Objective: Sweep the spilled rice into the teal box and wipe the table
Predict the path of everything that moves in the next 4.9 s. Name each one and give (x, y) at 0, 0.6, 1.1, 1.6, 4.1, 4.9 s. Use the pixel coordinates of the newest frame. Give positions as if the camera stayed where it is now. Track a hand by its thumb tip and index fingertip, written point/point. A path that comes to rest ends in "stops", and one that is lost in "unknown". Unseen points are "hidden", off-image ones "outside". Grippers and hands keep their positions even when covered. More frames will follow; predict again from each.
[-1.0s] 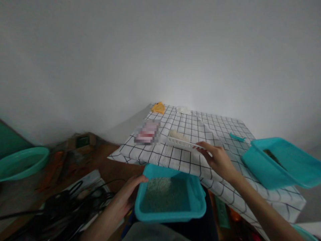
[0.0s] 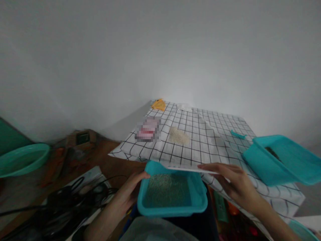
teal plastic box for rice: (172, 191) (174, 193) (176, 192) (172, 190) (167, 185) hidden
white slotted plastic scraper: (192, 170) (203, 152) (207, 142) (193, 143) (180, 139) (177, 149)
pile of white rice: (179, 136) (177, 136) (177, 136) (176, 138) (180, 162) hidden
left hand: (153, 175)/(152, 178) (156, 174)/(153, 178) (157, 175)/(155, 177) (155, 174)/(150, 177) (150, 171)/(147, 172) unknown
right hand: (212, 171)/(199, 171) (220, 159)/(211, 159) (223, 150)/(215, 150) (208, 149)/(201, 148) (196, 144)/(187, 144) (191, 148)/(181, 151)

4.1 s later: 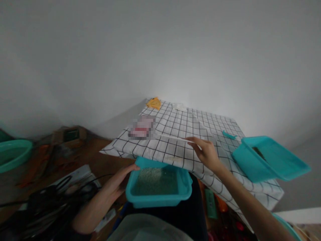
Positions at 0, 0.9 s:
white slotted plastic scraper: (174, 137) (170, 147)
right hand: (189, 143)/(180, 142) (184, 147)/(175, 149)

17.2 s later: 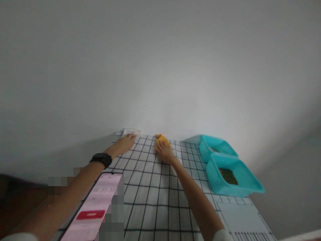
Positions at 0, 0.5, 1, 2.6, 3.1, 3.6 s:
yellow cloth: (162, 142) (196, 190) (200, 175) (139, 201) (139, 205) (139, 211)
smartphone with pink screen: (98, 204) (98, 204) (98, 204) (42, 207) (35, 211) (57, 206)
right hand: (151, 154)/(151, 149) (180, 200)/(185, 185) (183, 199)/(184, 186) (117, 233)/(111, 209) unknown

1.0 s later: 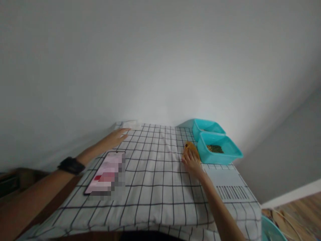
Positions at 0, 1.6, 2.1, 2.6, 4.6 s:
yellow cloth: (191, 151) (140, 172) (139, 173) (138, 175) (191, 148)
smartphone with pink screen: (106, 173) (65, 173) (61, 174) (76, 172) (101, 182)
left hand: (129, 135)/(130, 131) (69, 188)/(43, 160) (65, 191)/(34, 161) (79, 188)/(56, 159) (103, 188)/(93, 172)
right hand: (177, 171)/(177, 161) (124, 193)/(117, 178) unknown

